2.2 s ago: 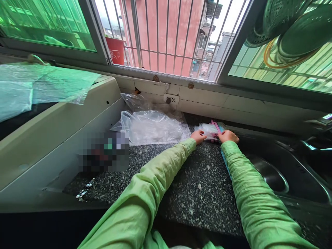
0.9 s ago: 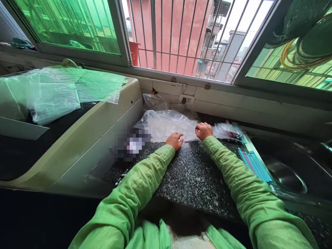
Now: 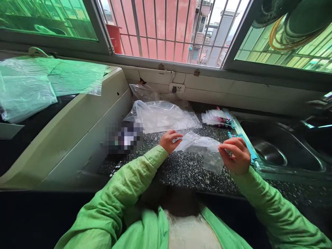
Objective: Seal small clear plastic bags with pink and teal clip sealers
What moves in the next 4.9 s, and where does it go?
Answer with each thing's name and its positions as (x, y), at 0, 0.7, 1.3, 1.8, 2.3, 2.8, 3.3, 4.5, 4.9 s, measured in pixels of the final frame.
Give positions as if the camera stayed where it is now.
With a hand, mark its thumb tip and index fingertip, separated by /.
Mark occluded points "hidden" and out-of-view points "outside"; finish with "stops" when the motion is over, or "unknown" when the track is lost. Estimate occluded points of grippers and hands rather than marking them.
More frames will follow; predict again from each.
clear plastic bag: (201, 147) (199, 160) (181, 153) (184, 145) (181, 147) (167, 165) (163, 169) (183, 164) (183, 165)
left hand: (182, 139)/(182, 137) (176, 140)/(180, 142) (162, 139)/(158, 141) (173, 150)/(169, 147) (196, 150)/(192, 148) (163, 188)/(161, 191) (153, 190)/(152, 191) (154, 181)/(152, 186) (155, 179)/(153, 184)
right hand: (219, 147)/(218, 148) (224, 152)/(226, 152) (210, 141)/(209, 142) (201, 135)/(201, 136) (200, 144)/(200, 146) (187, 142)/(185, 142) (184, 146)/(185, 148) (218, 164)/(220, 165) (203, 149)/(206, 151)

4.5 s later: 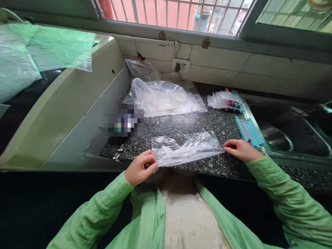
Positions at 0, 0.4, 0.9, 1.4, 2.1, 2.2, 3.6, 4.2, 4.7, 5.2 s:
clear plastic bag: (186, 148) (186, 149) (187, 148) (190, 148) (194, 163) (193, 163) (186, 159) (187, 159) (182, 160) (186, 159)
left hand: (157, 164)/(155, 168) (158, 162)/(156, 166) (160, 157)/(157, 161) (157, 164)/(157, 168) (160, 138)/(159, 134) (161, 137)/(161, 133) (159, 134)/(154, 132) (174, 133)/(169, 134) (174, 134)/(174, 137) (168, 134)/(167, 136)
right hand: (223, 148)/(224, 150) (207, 134)/(210, 136) (211, 137)/(214, 140) (233, 149)/(233, 150) (223, 136)/(225, 138) (221, 137)/(224, 140) (215, 134)/(216, 136) (205, 135)/(208, 138) (185, 142)/(186, 144) (197, 130)/(192, 128)

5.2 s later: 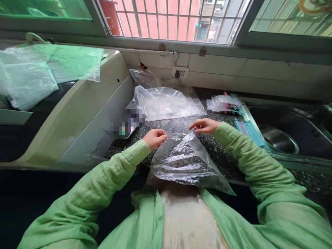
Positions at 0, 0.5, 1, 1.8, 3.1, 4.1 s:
clear plastic bag: (184, 160) (183, 159) (185, 157) (179, 182) (185, 178) (183, 135)
left hand: (167, 137)/(166, 139) (165, 139)/(170, 140) (181, 139)/(176, 143) (170, 163)/(164, 169) (171, 176)/(165, 182) (167, 121)/(164, 119)
right hand: (195, 132)/(191, 131) (187, 134)/(189, 133) (182, 131)/(184, 131) (179, 135)/(175, 140) (179, 144)/(179, 144) (205, 110)/(206, 104)

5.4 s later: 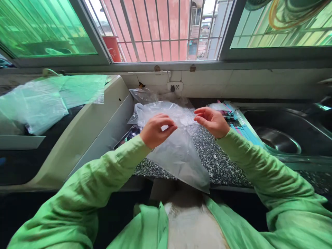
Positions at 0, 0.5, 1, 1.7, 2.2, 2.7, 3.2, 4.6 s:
clear plastic bag: (179, 154) (173, 174) (163, 179) (162, 174) (162, 169) (166, 172) (172, 172) (184, 144)
left hand: (178, 127)/(175, 130) (154, 139)/(152, 140) (144, 156)/(143, 158) (139, 157)/(140, 158) (143, 152)/(144, 152) (152, 149)/(151, 151) (153, 149)/(153, 151) (168, 145)/(165, 129)
right hand: (194, 119)/(193, 114) (179, 152)/(176, 167) (183, 151)/(185, 155) (191, 146)/(194, 151) (197, 140)/(197, 141) (188, 147)/(188, 148) (186, 155)/(187, 150) (182, 129)/(184, 132)

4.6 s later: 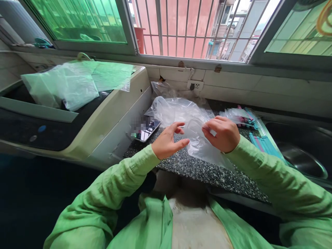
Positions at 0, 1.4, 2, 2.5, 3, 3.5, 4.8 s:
clear plastic bag: (203, 144) (186, 153) (181, 151) (183, 151) (184, 151) (186, 146) (196, 142)
left hand: (188, 141)/(185, 125) (165, 139)/(165, 140) (167, 138)/(165, 135) (165, 138)/(158, 129) (171, 148)/(174, 145) (174, 142)/(174, 136) (184, 130)/(183, 120)
right hand: (204, 128)/(205, 132) (191, 132)/(191, 132) (189, 150)/(191, 150) (192, 139)/(193, 140) (194, 139)/(195, 141) (199, 137)/(202, 138) (215, 134)/(213, 135)

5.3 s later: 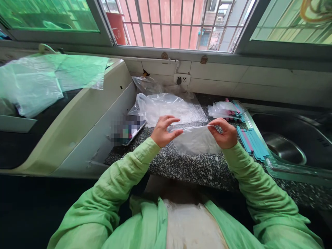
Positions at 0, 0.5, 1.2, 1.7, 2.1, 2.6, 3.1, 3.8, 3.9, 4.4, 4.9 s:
left hand: (183, 131)/(181, 122) (187, 132)/(182, 133) (186, 137)/(182, 139) (183, 129)/(180, 135) (180, 129)/(178, 135) (181, 129)/(173, 137) (184, 133)/(176, 138) (185, 137)/(180, 142) (185, 140)/(184, 142) (186, 134)/(181, 141) (185, 136)/(178, 142)
right hand: (209, 126)/(208, 128) (206, 130)/(205, 128) (207, 127)/(209, 129) (207, 127)/(210, 128) (207, 128)/(211, 129) (211, 125)/(215, 126) (209, 126)/(213, 127) (210, 127)/(214, 129) (210, 128)/(213, 129) (207, 129)/(210, 130) (203, 129)/(202, 127)

